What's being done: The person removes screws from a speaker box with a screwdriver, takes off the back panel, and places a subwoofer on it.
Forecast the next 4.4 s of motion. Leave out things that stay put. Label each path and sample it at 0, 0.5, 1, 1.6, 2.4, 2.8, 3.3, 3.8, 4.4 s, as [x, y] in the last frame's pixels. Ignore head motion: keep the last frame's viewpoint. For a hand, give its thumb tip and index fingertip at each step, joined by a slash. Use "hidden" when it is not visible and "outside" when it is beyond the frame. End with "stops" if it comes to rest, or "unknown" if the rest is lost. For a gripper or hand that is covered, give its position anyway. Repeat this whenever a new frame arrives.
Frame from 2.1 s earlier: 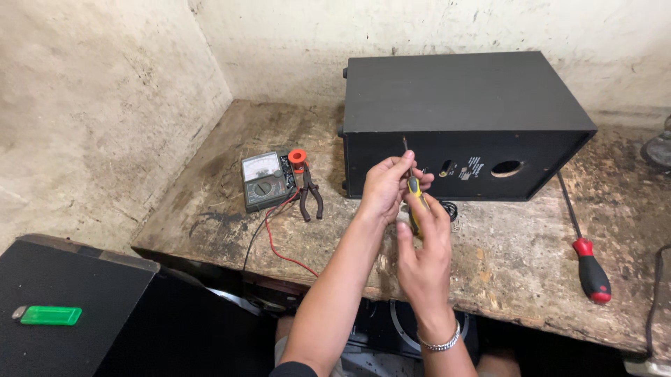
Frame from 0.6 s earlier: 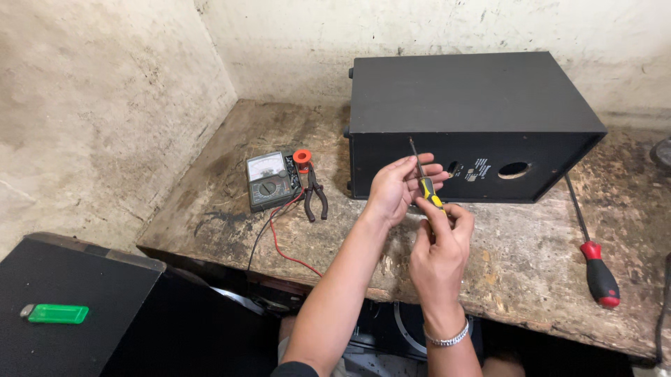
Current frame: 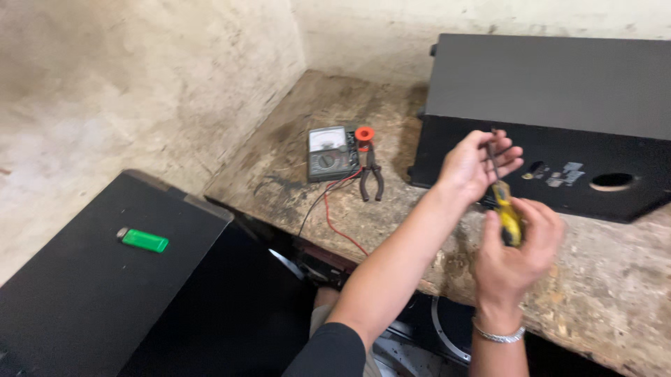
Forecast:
yellow and black screwdriver: [504, 204] [541, 252] [527, 244] [522, 239] [493, 249] [436, 208] [427, 203] [421, 205] [415, 207]
left hand: [492, 139]/[502, 136] [500, 135]/[504, 138] [493, 140]/[492, 143] [502, 139]/[507, 139] [293, 172]/[284, 174] [421, 174]/[416, 174] [426, 172]/[424, 169] [426, 166]/[422, 168] [428, 165]/[425, 172]
right hand: [497, 210]/[515, 203] [542, 257]/[554, 254] [533, 253]/[539, 246] [526, 249]/[532, 242] [501, 251]/[493, 232] [438, 217]/[438, 205] [430, 212]/[431, 200] [430, 200]/[418, 202] [413, 198]/[409, 199]

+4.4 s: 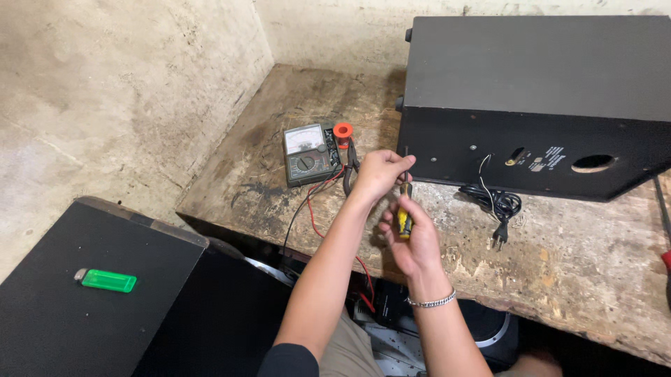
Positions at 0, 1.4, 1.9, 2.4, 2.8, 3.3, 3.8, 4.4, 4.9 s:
yellow and black screwdriver: [405, 205] [407, 212] [405, 211] [408, 211] [408, 213] [404, 211] [412, 214] [410, 216] [411, 222]
right hand: [402, 196]/[397, 198] [406, 191]/[399, 200] [411, 188]/[394, 195] [418, 194]/[395, 197] [415, 192]/[397, 201] [416, 186]/[397, 196] [422, 194]/[402, 208] [412, 197]/[400, 204] [398, 203]/[395, 197]

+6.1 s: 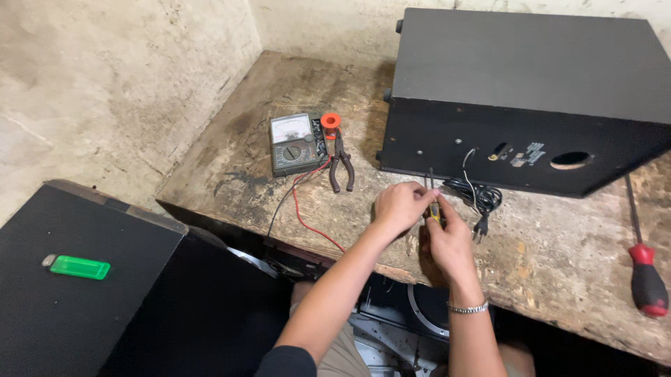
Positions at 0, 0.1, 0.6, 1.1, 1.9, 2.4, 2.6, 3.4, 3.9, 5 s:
yellow and black screwdriver: [434, 209] [433, 210] [431, 223] [434, 217] [436, 216] [432, 216] [430, 213] [432, 216] [433, 216] [435, 222]
left hand: [436, 191]/[426, 195] [438, 191]/[429, 193] [440, 188]/[433, 190] [438, 186]/[435, 192] [440, 184]/[439, 192] [443, 185]/[440, 193] [439, 183]/[443, 190] [438, 193]/[435, 194] [441, 186]/[445, 194] [449, 192]/[439, 199]
right hand: [432, 220]/[438, 197] [428, 221]/[432, 197] [432, 213]/[434, 200] [423, 219]/[438, 213] [433, 224]/[447, 212] [425, 235]/[443, 215] [429, 225]/[438, 223] [430, 237]/[439, 237] [440, 234]/[446, 232] [426, 235]/[445, 224]

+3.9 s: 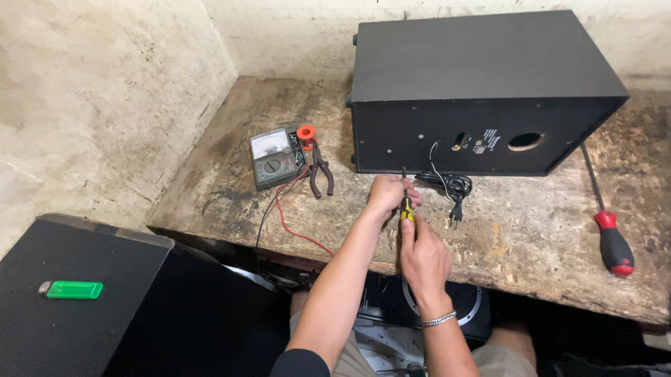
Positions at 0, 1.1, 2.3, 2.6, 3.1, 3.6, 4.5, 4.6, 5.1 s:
yellow and black screwdriver: [406, 208] [407, 214] [413, 207] [414, 211] [453, 229] [571, 224] stops
speaker back panel: [476, 136] [476, 136] [476, 136] [476, 136] [476, 136] [476, 136] [468, 145] [462, 142] [470, 164]
right hand: [407, 221]/[415, 220] [396, 224]/[412, 212] [413, 218]/[422, 214] [414, 229]/[416, 211] [448, 231]/[448, 214] [549, 177]/[560, 168] [495, 146]/[506, 152] [494, 147]/[508, 152] [512, 165]/[519, 160]

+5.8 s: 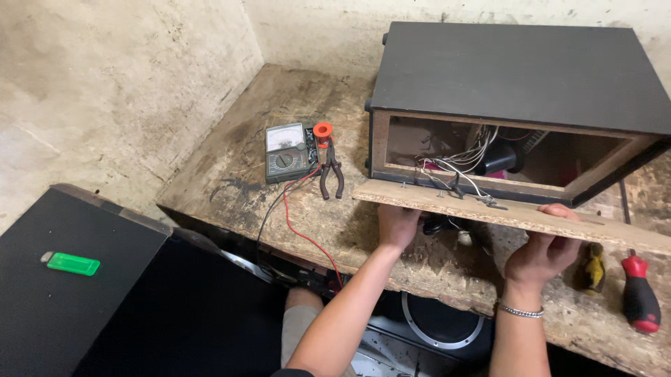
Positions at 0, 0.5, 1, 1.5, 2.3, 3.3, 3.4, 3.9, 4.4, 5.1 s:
speaker back panel: [508, 214] [500, 214] [518, 212] [519, 209] [505, 214] [499, 215] [497, 214] [512, 212] [487, 210] [458, 213]
left hand: [421, 207]/[427, 206] [415, 202]/[417, 200] [422, 197]/[423, 194] [419, 195]/[428, 198] [424, 204]/[428, 207] [414, 203]/[420, 202] [418, 205]/[423, 204] [411, 208]/[415, 210] [243, 171]/[240, 174] [468, 231]/[454, 210]
right hand: [556, 217]/[549, 215] [512, 216]/[540, 199] [533, 211]/[545, 210] [539, 213]/[549, 211] [539, 223]/[547, 220] [520, 213]/[531, 217] [519, 212]/[528, 213] [538, 214]/[555, 217] [496, 209]/[524, 204] [476, 240]/[510, 217]

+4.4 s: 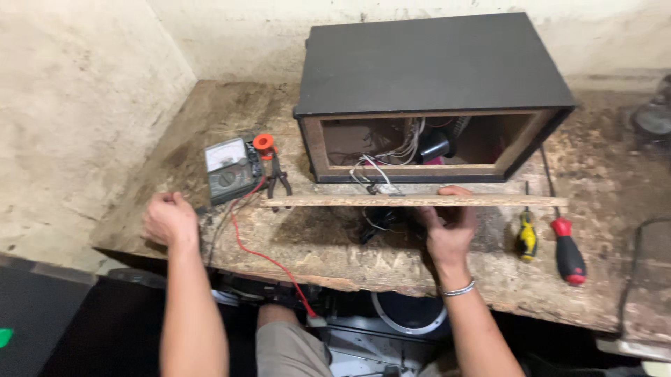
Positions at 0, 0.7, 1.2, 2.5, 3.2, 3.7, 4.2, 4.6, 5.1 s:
speaker back panel: [415, 201] [386, 209] [385, 201] [390, 181] [390, 176] [387, 175] stops
black plastic port tube: [435, 145] [435, 145] [435, 145] [445, 203] [446, 186] stops
left hand: [178, 197]/[175, 201] [393, 226]/[378, 208] [396, 221]/[377, 205] [398, 178]/[379, 167] [400, 173]/[380, 164] [409, 167]/[376, 163] [412, 162]/[378, 156] [429, 186]/[424, 141] [429, 190]/[420, 145]
right hand: [423, 199]/[446, 190] [410, 231]/[439, 203] [464, 144]/[463, 153] [463, 209]/[448, 218] [436, 198]/[443, 204] [430, 190]/[450, 196] [468, 187]/[492, 174] [464, 187]/[488, 175] [466, 189]/[498, 176]

